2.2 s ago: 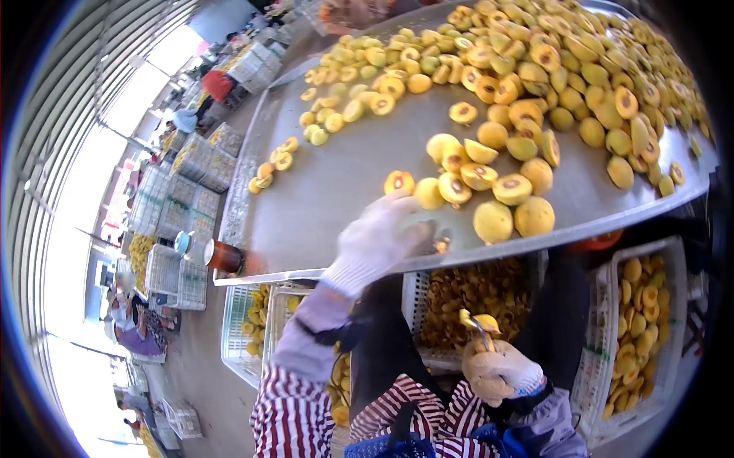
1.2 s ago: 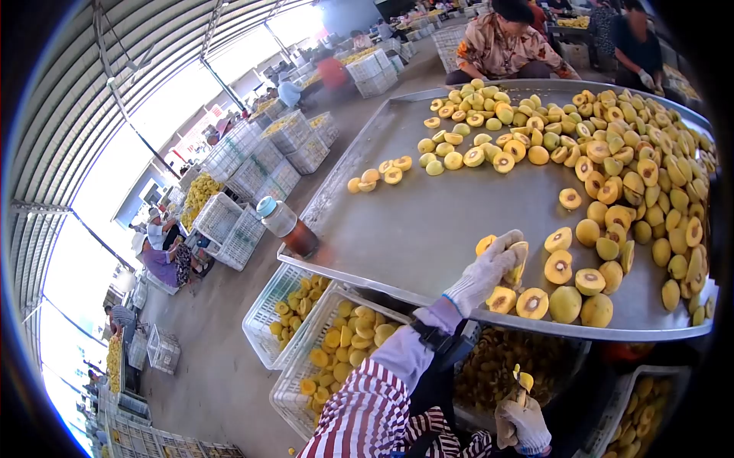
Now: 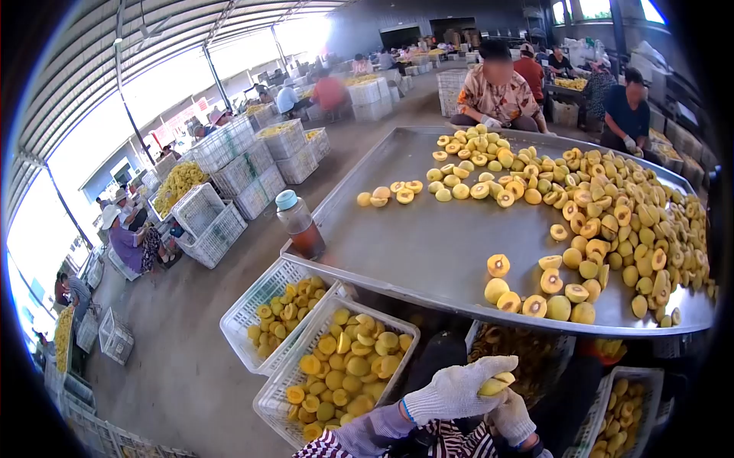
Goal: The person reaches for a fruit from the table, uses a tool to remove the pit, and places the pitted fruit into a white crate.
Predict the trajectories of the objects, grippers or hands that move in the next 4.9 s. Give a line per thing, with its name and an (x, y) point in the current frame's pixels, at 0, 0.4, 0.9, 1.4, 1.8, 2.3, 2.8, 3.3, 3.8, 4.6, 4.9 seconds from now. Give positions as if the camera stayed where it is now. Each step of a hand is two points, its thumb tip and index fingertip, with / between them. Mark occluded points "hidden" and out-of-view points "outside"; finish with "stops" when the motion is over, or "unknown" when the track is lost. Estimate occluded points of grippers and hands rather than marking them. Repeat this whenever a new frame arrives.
pitting tool with wooden handle: hidden (490, 372) (486, 390) (528, 384) (534, 381) (551, 373) (557, 364) (545, 370) (533, 379) stops
yellow peach half: (495, 385) (450, 334) (494, 362) (555, 356) (564, 345) (580, 343) (472, 328) hidden hidden hidden hidden
yellow peach half: (509, 302) (509, 302) (509, 302) (509, 302) (509, 302) (509, 302) (509, 302) (521, 303) (536, 335) (541, 352) (545, 357)
left hand: (503, 393)/(510, 358) (442, 326)/(457, 310) (479, 354)/(491, 337) (554, 347)/(547, 344) (557, 358)/(559, 340) (568, 332)/(566, 340) (464, 311)/(455, 307) (528, 307)/(513, 292) (543, 338)/(540, 319) (555, 351)/(548, 332) (550, 332)/(549, 341)
right hand: (482, 404)/(483, 397) (472, 379)/(474, 376) (468, 396)/(474, 394) (516, 392)/(514, 409) (532, 388)/(529, 404) (551, 381)/(549, 395) (548, 376)/(546, 387) (536, 373)/(534, 384) (526, 381)/(526, 384) (528, 380)/(529, 388) (533, 379)/(525, 385)

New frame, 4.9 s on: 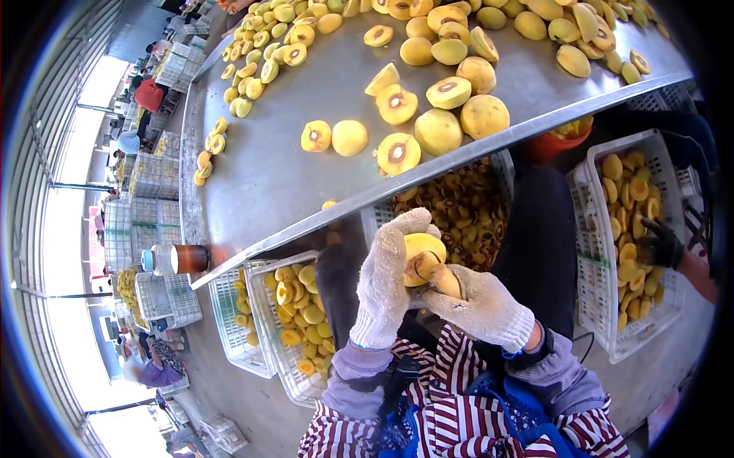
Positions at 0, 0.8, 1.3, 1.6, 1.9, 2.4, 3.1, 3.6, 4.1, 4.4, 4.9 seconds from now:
pitting tool with wooden handle: (445, 281) (448, 308) (440, 280) (456, 266) (459, 264) (453, 270) (458, 269) (462, 278) (471, 278) (471, 290) (450, 273)
yellow peach half: (422, 256) (451, 277) hidden hidden hidden hidden hidden hidden hidden hidden hidden
yellow peach half: (398, 153) (398, 153) (398, 153) (407, 147) (412, 203) (442, 244) (444, 246) (458, 255) (451, 250) (475, 258) hidden
left hand: (387, 233)/(421, 219) (442, 263)/(462, 251) (339, 223)/(330, 210) (415, 149)/(388, 132) (409, 180)/(405, 159) (414, 229)/(435, 202) (415, 222)/(440, 200) (462, 225)/(466, 221) (487, 245)/(482, 219) (454, 211)/(488, 207) (315, 221)/(304, 205)
right hand: (423, 298)/(433, 290) (437, 335)/(457, 349) (426, 310)/(441, 318) (437, 288)/(436, 288) (436, 283)/(431, 277) (435, 286)/(436, 281) (436, 286)/(435, 278) (442, 303)/(453, 319) (460, 293)/(485, 322) (475, 293)/(503, 320) (439, 297)/(454, 315)

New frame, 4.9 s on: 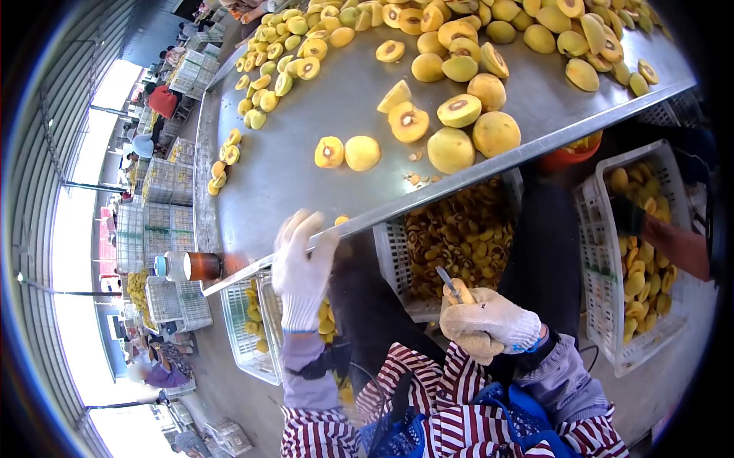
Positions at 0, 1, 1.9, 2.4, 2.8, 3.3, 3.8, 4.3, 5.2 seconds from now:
pitting tool with wooden handle: (456, 292) (460, 284) (462, 290) (475, 286) (473, 316) (476, 297) (462, 289) (467, 275) (472, 290)
yellow peach half: (362, 153) (449, 261) (445, 265) (459, 255) (466, 283) (350, 260) hidden hidden hidden
yellow peach half: (329, 152) (329, 152) (329, 152) (329, 152) (329, 152) (329, 152) (322, 129) (358, 163) (470, 263)
left hand: (328, 237)/(318, 222) (423, 232)/(455, 223) (418, 212)/(463, 229) (461, 253)/(460, 224) (493, 287)/(487, 248) (317, 239)/(343, 224) (312, 131)/(298, 129) (371, 156)/(369, 143) (458, 233)/(473, 228)
right hand: (445, 314)/(459, 332) (440, 301)/(447, 293) (441, 304)/(443, 295) (452, 309)/(466, 322) (478, 325)/(470, 347) (465, 328)/(476, 339) (444, 316)/(464, 328) (450, 288)/(450, 294) (451, 307)/(446, 314)

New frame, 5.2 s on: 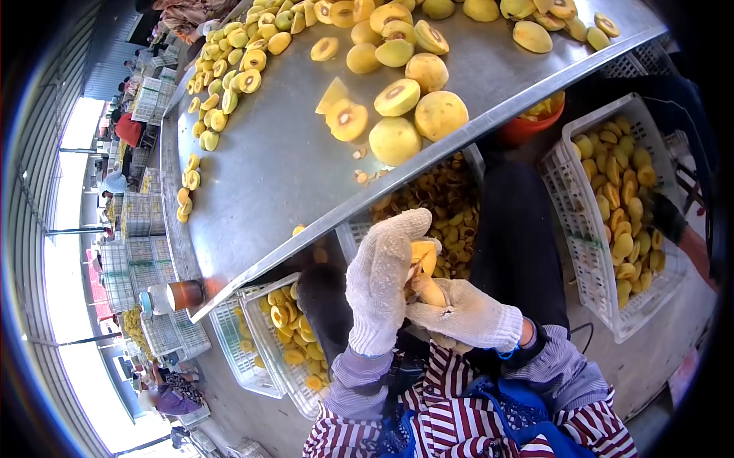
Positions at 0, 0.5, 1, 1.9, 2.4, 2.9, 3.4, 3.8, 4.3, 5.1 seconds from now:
pitting tool with wooden handle: (429, 290) (435, 309) (421, 297) (435, 271) (425, 285) (424, 287) (421, 296) (431, 276) (425, 283) (447, 280)
yellow peach half: (422, 261) (435, 279) hidden hidden hidden hidden hidden hidden hidden hidden
yellow peach half: (331, 95) (331, 95) (331, 95) (389, 246) (397, 265) (399, 267) (400, 277) (401, 266) (410, 262) (421, 249)
left hand: (395, 236)/(418, 224) (414, 242)/(451, 241) (278, 265)/(263, 248) (383, 271)/(398, 234) (348, 248)/(390, 215) (361, 249)/(397, 217) (364, 224)/(423, 237) (386, 270)/(390, 220) (384, 255)/(405, 215) (436, 232)/(432, 211)
right hand: (406, 311)/(406, 317) (448, 316)/(445, 338) (414, 331)/(437, 340) (410, 297)/(413, 295) (403, 309)/(409, 300) (403, 312)/(414, 299) (405, 320)/(414, 313) (408, 295)/(416, 294) (409, 306)/(419, 290) (422, 300)/(437, 320)

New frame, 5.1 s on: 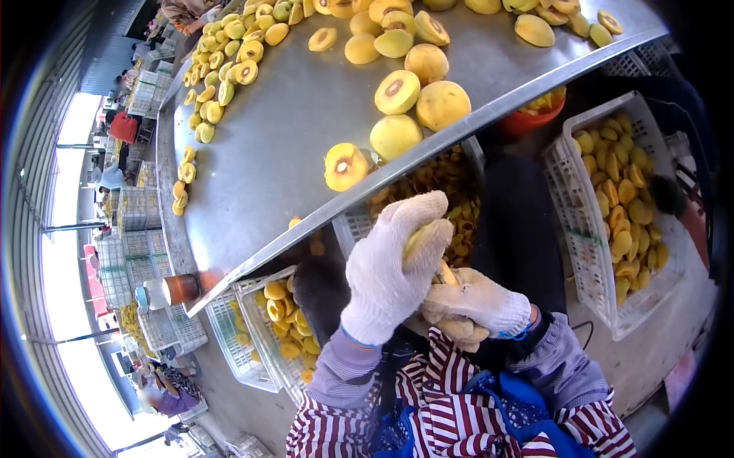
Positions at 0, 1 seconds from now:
pitting tool with wooden handle: (446, 275) (444, 292)
yellow peach half: (420, 243) (454, 263)
left hand: (436, 226)/(432, 204) (403, 230)/(459, 213)
right hand: (421, 295)/(436, 316) (451, 300)/(447, 326)

